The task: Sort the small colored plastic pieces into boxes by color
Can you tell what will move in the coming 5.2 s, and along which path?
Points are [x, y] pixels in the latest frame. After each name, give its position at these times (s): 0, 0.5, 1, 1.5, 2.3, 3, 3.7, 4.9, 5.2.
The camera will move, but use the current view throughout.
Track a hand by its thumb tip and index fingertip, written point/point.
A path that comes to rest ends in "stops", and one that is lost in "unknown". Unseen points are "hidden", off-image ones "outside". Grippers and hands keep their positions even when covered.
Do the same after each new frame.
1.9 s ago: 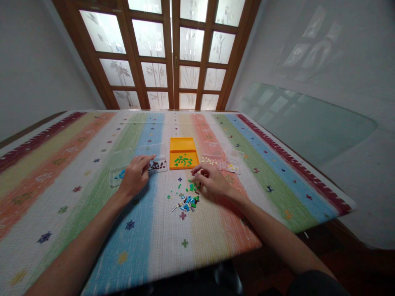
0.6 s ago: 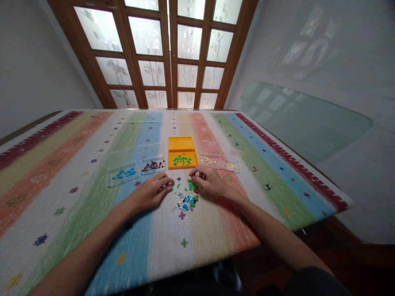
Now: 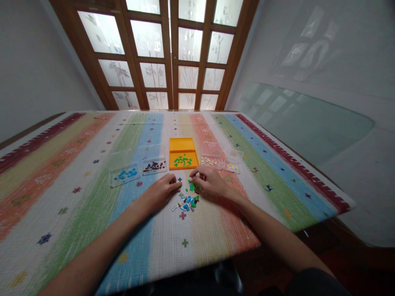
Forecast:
narrow green plastic piece: [180, 185] hidden hidden hidden [178, 156] hidden hidden hidden hidden
left hand: [179, 188]/[182, 189] [175, 185]/[177, 189] [179, 188]/[185, 189] [179, 185]/[181, 190] [175, 158]/[178, 160] [180, 162]/[178, 166] [172, 196]/[172, 202] [174, 200]/[179, 199] [178, 207]/[177, 209]
right hand: [196, 179]/[191, 180] [198, 178]/[192, 179] [197, 178]/[192, 179] [196, 178]/[192, 180] [198, 177]/[192, 180] [196, 177]/[193, 178] [194, 180]/[190, 182] [224, 159]/[224, 162] [237, 161]/[236, 163]

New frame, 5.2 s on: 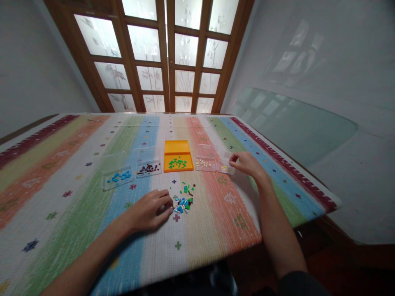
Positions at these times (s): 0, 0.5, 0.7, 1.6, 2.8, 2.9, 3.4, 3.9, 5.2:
long white plastic piece: hidden hidden [177, 195] [207, 162] hidden hidden hidden hidden hidden
left hand: [172, 210]/[171, 212] [171, 198]/[174, 198] [175, 202]/[177, 203] [161, 190]/[171, 187] [178, 210]/[179, 212] [177, 210]/[177, 214] [177, 208]/[177, 214] [176, 201]/[179, 203] [181, 205]/[185, 202]
right hand: [231, 163]/[230, 165] [204, 168]/[203, 171] [178, 195]/[178, 200] [209, 163]/[206, 164] [199, 174]/[194, 174] [199, 174]/[194, 174] [197, 176]/[194, 174] stops

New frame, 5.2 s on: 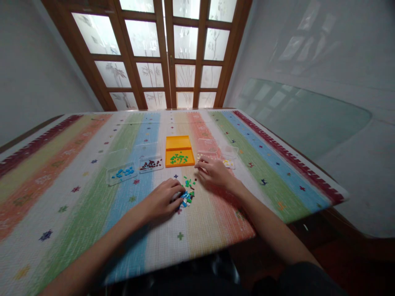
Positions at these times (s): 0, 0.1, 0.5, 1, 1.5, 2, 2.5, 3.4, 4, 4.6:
bunch of blue plastic pieces: [183, 194] [184, 195] [184, 193] hidden hidden hidden [181, 184] [116, 169] [113, 169] [116, 171]
left hand: [182, 198]/[187, 196] [183, 198]/[188, 195] [181, 197]/[189, 194] [185, 195]/[189, 195] [190, 195]/[190, 196] [181, 193]/[186, 196] [179, 186]/[183, 186] [120, 168]/[117, 167] [113, 168]/[115, 165] [118, 169]/[117, 170]

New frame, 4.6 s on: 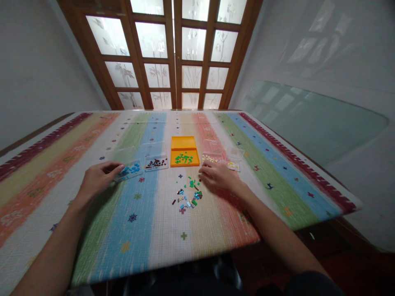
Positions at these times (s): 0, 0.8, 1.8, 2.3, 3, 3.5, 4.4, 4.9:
left hand: [124, 167]/[123, 167] [180, 182]/[181, 180] [151, 170]/[149, 173] [126, 170]/[125, 173] [181, 195]/[181, 197] [183, 192]/[183, 196] [182, 193]/[185, 198] [162, 172]/[168, 172]

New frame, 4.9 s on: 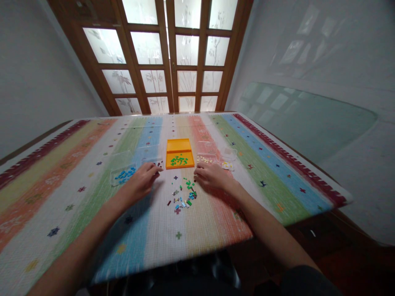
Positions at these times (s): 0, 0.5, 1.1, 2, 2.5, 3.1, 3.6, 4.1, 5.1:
green plastic piece: hidden hidden [188, 182] [188, 182] hidden hidden hidden hidden [184, 153]
left hand: [157, 175]/[163, 174] [125, 170]/[127, 172] [161, 170]/[160, 176] [166, 181]/[163, 188] stops
right hand: [197, 176]/[197, 179] [197, 177]/[197, 180] [192, 182]/[189, 181] [186, 181]/[185, 182] [186, 183]/[185, 180] [189, 178]/[188, 181] [193, 174]/[192, 174] [194, 178]/[193, 181] [187, 157]/[183, 155]

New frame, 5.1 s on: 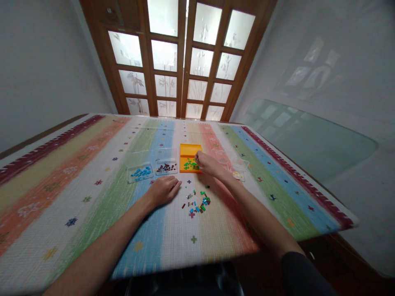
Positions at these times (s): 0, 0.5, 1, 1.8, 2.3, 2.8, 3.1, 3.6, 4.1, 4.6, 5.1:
small green plastic piece: hidden hidden hidden hidden hidden [195, 192] [195, 192] [187, 189] [192, 167] [192, 164] hidden
left hand: [180, 184]/[176, 191] [180, 184]/[176, 191] [181, 184]/[176, 191] [181, 184]/[176, 191] [181, 184]/[176, 191] [181, 184]/[177, 190] [181, 185]/[176, 191] [181, 184]/[176, 190] [181, 185]/[177, 191] [181, 184]/[177, 191] [180, 196]/[182, 197]
right hand: [200, 163]/[196, 160] [202, 164]/[199, 165] [207, 191]/[206, 188] [202, 181]/[201, 184] [200, 164]/[198, 164] [203, 163]/[199, 164] [199, 169]/[195, 169] [186, 189]/[186, 190] [192, 168]/[192, 170] [192, 165]/[191, 166] [207, 180]/[205, 180]

